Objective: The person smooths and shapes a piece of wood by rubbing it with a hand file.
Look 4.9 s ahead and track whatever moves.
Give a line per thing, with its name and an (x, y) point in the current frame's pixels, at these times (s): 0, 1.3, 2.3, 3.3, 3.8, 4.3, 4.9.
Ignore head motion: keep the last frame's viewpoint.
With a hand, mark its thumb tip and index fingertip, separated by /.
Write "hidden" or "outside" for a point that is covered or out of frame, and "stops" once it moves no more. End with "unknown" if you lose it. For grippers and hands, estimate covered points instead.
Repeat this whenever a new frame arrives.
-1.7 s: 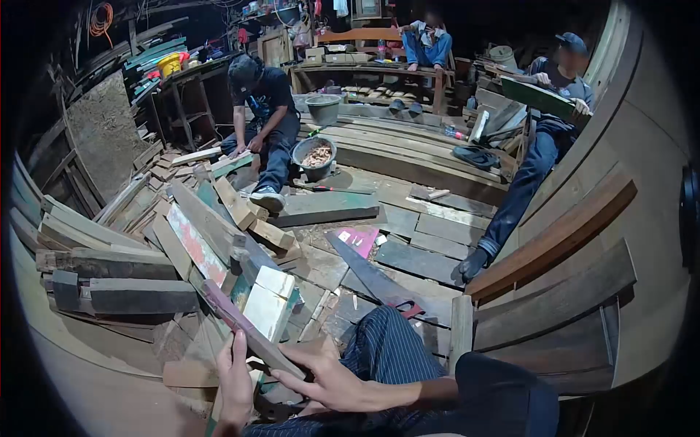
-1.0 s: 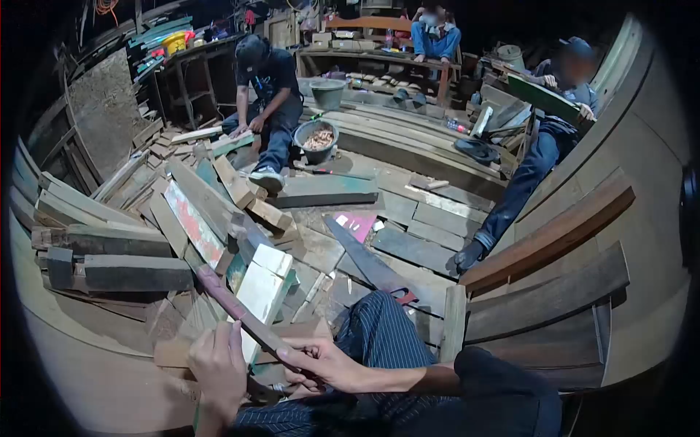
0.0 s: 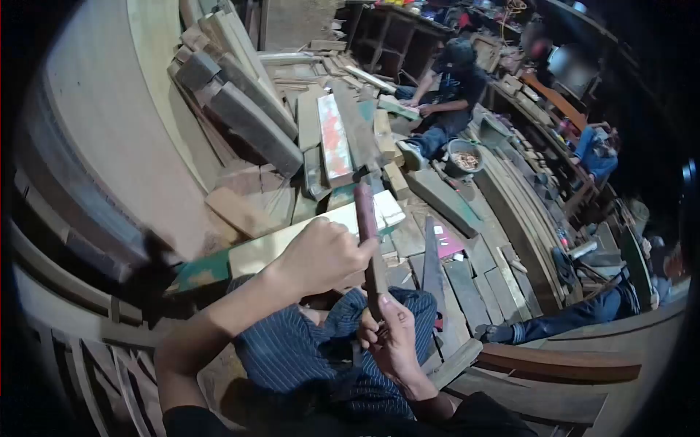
hand file with purple abrasive end: (372, 249) (349, 271) (351, 270) (308, 265) (350, 253) (327, 257) (327, 272)
left hand: (358, 257)/(361, 244) (264, 241)/(255, 238) (265, 244)/(253, 238) (262, 245)/(252, 233) (270, 271)/(256, 234) (274, 275)/(263, 234) (272, 274)/(263, 233)
right hand: (382, 293)/(370, 312) (351, 292)/(346, 295) (355, 293)/(350, 298) (315, 295)/(313, 297) (352, 273)/(357, 270) (333, 276)/(338, 275) (334, 295)/(339, 287)

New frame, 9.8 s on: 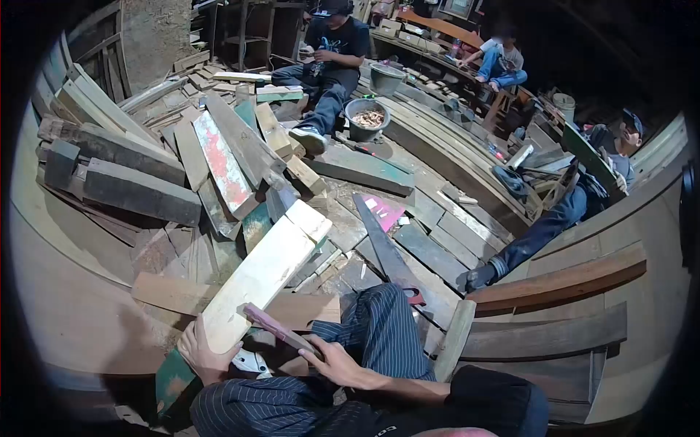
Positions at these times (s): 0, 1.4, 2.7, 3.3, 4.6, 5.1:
hand file with purple abrasive end: (281, 331) (282, 332) (260, 318) (270, 290) (281, 273) (284, 265)
right hand: (302, 351)/(301, 341) (302, 350)/(302, 338) (292, 316)/(277, 296) (295, 318)/(276, 292) (300, 317)/(283, 295) (301, 307)/(291, 274)

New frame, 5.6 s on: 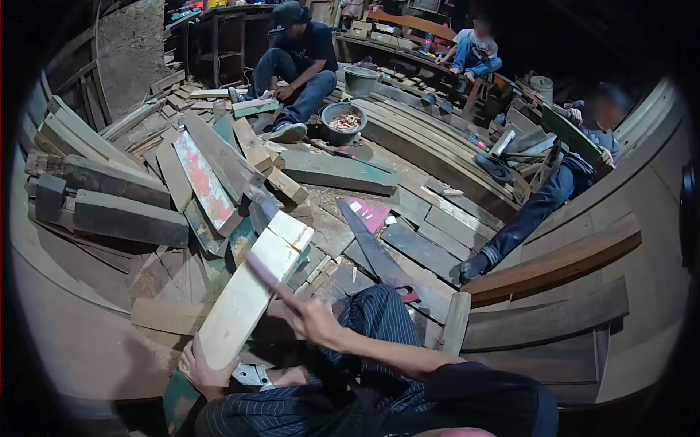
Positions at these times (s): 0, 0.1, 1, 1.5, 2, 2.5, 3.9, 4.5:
hand file with purple abrasive end: (275, 284) (253, 318) (255, 326) (251, 338) (249, 337) (249, 341) (261, 310) (256, 328)
right hand: (282, 311)/(270, 290) (285, 328)/(270, 313) (279, 330)/(265, 318) (282, 352)/(256, 337) (280, 339)/(260, 325) (280, 339)/(261, 319) (280, 327)/(264, 308) (283, 337)/(266, 317)

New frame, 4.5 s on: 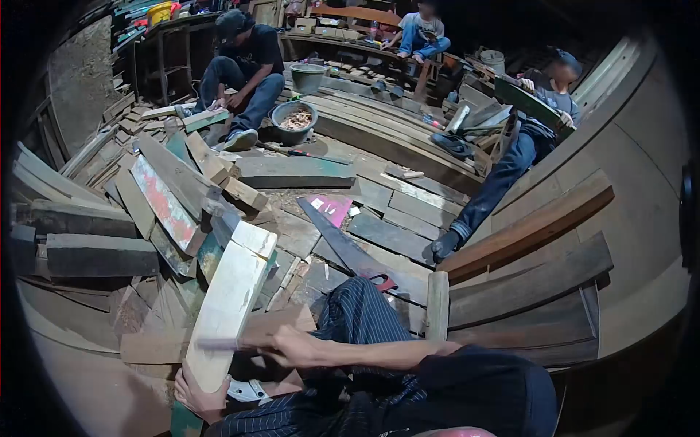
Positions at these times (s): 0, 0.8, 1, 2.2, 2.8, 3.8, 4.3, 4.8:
hand file with purple abrasive end: (238, 344) (242, 307) (237, 343) (233, 353) (235, 327) (244, 310) (243, 318) (244, 336)
right hand: (266, 349)/(245, 331) (264, 340)/(249, 323) (273, 355)/(248, 343) (259, 361)/(237, 348) (260, 346)/(244, 330) (270, 331)/(252, 311) (277, 338)/(254, 316) (272, 347)/(254, 331)

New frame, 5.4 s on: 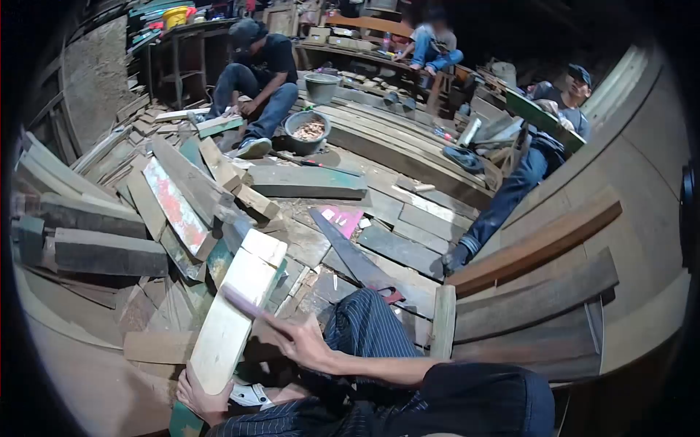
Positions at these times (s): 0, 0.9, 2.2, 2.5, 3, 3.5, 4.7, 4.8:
hand file with purple abrasive end: (257, 312) (251, 340) (244, 342) (245, 350) (247, 341) (250, 339) (251, 325) (251, 361)
right hand: (278, 347)/(261, 322) (280, 357)/(259, 338) (278, 356)/(252, 338) (280, 358)/(251, 344) (279, 344)/(253, 325) (275, 349)/(248, 333) (284, 356)/(257, 336) (283, 362)/(257, 345)

